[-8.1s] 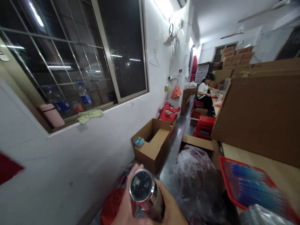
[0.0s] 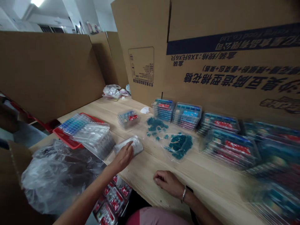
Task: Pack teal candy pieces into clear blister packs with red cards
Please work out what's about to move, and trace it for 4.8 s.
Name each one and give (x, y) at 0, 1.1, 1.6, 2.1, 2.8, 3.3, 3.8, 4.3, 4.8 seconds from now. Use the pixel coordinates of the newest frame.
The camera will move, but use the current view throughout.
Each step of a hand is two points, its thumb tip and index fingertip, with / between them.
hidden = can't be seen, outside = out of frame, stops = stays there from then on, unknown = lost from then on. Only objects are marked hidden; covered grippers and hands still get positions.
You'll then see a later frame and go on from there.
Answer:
clear plastic bag of teal candies: (170, 139) (168, 135) (171, 134) (168, 132) (163, 131) (165, 130) (163, 136) (162, 129) (166, 136)
clear plastic candy tray: (130, 147) hidden hidden (164, 187) (164, 187) (164, 187) hidden hidden hidden
left hand: (133, 151)/(134, 151) (147, 120)/(146, 119) (160, 112)/(158, 116) (160, 110)/(156, 106) (147, 126)/(146, 119) (148, 117)/(148, 114) (161, 134)/(161, 128) (161, 131)/(160, 124) (159, 128)/(160, 122)
right hand: (157, 180)/(154, 184) (169, 147)/(167, 146) (168, 149)/(165, 143) (168, 149)/(167, 142) (160, 138)/(159, 134) (157, 137)/(155, 136) (160, 136)/(159, 132) unknown

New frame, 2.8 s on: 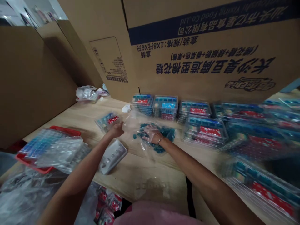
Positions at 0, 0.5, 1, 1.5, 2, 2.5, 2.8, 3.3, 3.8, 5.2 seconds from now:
clear plastic candy tray: (152, 188) (152, 188) hidden hidden hidden (155, 187) (164, 197) (177, 204) (177, 207) (177, 207)
teal square candy: hidden hidden hidden hidden hidden hidden hidden (196, 182) (199, 183) (183, 222)
left hand: (127, 129)/(126, 121) (126, 120)/(127, 116) (142, 134)/(142, 128) (143, 130)/(142, 122) (141, 127)/(141, 121) (145, 192)/(146, 182) (154, 204)/(154, 188) (160, 184)/(161, 178) (174, 164)/(177, 161) (181, 223)/(183, 220)

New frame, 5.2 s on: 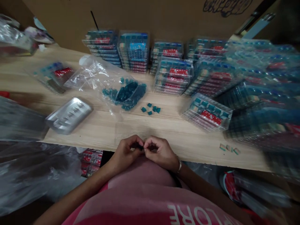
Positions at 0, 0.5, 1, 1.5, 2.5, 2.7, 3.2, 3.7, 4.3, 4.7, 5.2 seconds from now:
clear plastic candy tray: (133, 131) (133, 131) (138, 137) (133, 136) (140, 134) (142, 137) (139, 139) (140, 135) (135, 135) (138, 141) (136, 140)
teal square candy: (143, 149) (142, 150) (140, 150) (144, 156) (151, 138) stops
teal square candy: (150, 113) (150, 113) (150, 113) (150, 113) (149, 117) (149, 118) (145, 137) stops
teal square candy: (144, 109) (144, 109) (144, 109) (144, 109) (144, 109) (144, 109) (144, 109) (143, 110) (140, 135) (138, 139) (138, 139)
teal square candy: (150, 105) (150, 105) (150, 105) (150, 105) (150, 105) (150, 105) (150, 105) (150, 105) (150, 105) (147, 107) (132, 126)
left hand: (141, 150)/(143, 148) (138, 147)/(140, 140) (132, 139)/(130, 140) (144, 158)/(141, 153) (141, 139)/(141, 135) (141, 133)/(140, 128) (140, 134)/(139, 133) (138, 139)/(139, 136) (132, 140)/(134, 135) (133, 137)/(133, 131) (132, 128)/(129, 124)
right hand: (145, 152)/(145, 151) (147, 146)/(149, 146) (143, 154)/(138, 152) (146, 154)/(147, 153) (152, 118)/(146, 117) (148, 119)/(144, 116) (145, 137)/(141, 137) (146, 112)/(142, 114) (140, 137)/(140, 136) (146, 109)/(144, 109) (134, 128)/(136, 124)

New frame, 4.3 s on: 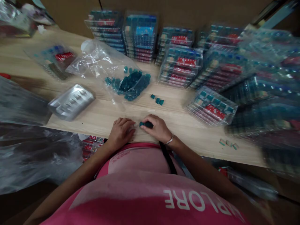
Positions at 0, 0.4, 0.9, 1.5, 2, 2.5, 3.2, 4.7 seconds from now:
clear plastic candy tray: (137, 126) (140, 130) (138, 129) (132, 129) (142, 128) (130, 127) (144, 127) (161, 127)
clear blister pack with red card: (55, 58) (55, 58) (55, 58) (55, 58) (55, 58) (55, 58) (55, 58) (39, 43)
teal square candy: (153, 128) (153, 128) (153, 128) (153, 128) (153, 128) (153, 127) (154, 127) (171, 131)
teal square candy: (147, 128) (147, 128) (147, 128) (147, 128) (147, 128) (148, 127) (149, 127) (166, 129)
teal square candy: (142, 124) (140, 128) (140, 128) (140, 128) (140, 128) (141, 127) (143, 126) (160, 126)
teal square candy: (153, 96) (150, 98) (134, 115) (133, 128) (136, 127) (137, 126) (138, 126) (155, 124)
teal square candy: (161, 102) (161, 102) (161, 102) (161, 102) (163, 103) (132, 127) (132, 125) (149, 121)
left hand: (133, 130)/(135, 125) (135, 127)/(135, 121) (135, 117)/(131, 113) (129, 125)/(129, 120) (135, 129)/(134, 125) (122, 130)/(126, 123) (132, 126)/(134, 123) (52, 43)/(24, 35)
right hand: (141, 128)/(142, 126) (149, 100)/(146, 100) (136, 117)/(138, 114) (134, 130)/(132, 131) (162, 106)/(159, 102) (132, 128)/(130, 129) (154, 118)/(151, 121) (172, 126)/(170, 124)

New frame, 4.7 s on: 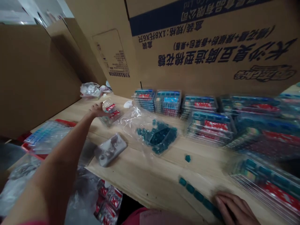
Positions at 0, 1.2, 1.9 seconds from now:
clear plastic candy tray: (199, 196) (206, 217) outside
clear blister pack with red card: (108, 109) (156, 192) (156, 201)
teal square candy: (217, 213) outside outside
teal square candy: (208, 204) outside outside
teal square candy: (199, 196) (207, 224) outside
teal square candy: (190, 188) (196, 208) outside
teal square candy: (182, 182) (189, 207) outside
left hand: (114, 109)/(102, 105) (144, 204)/(140, 184) outside
right hand: (217, 202)/(213, 196) outside/(210, 217) outside

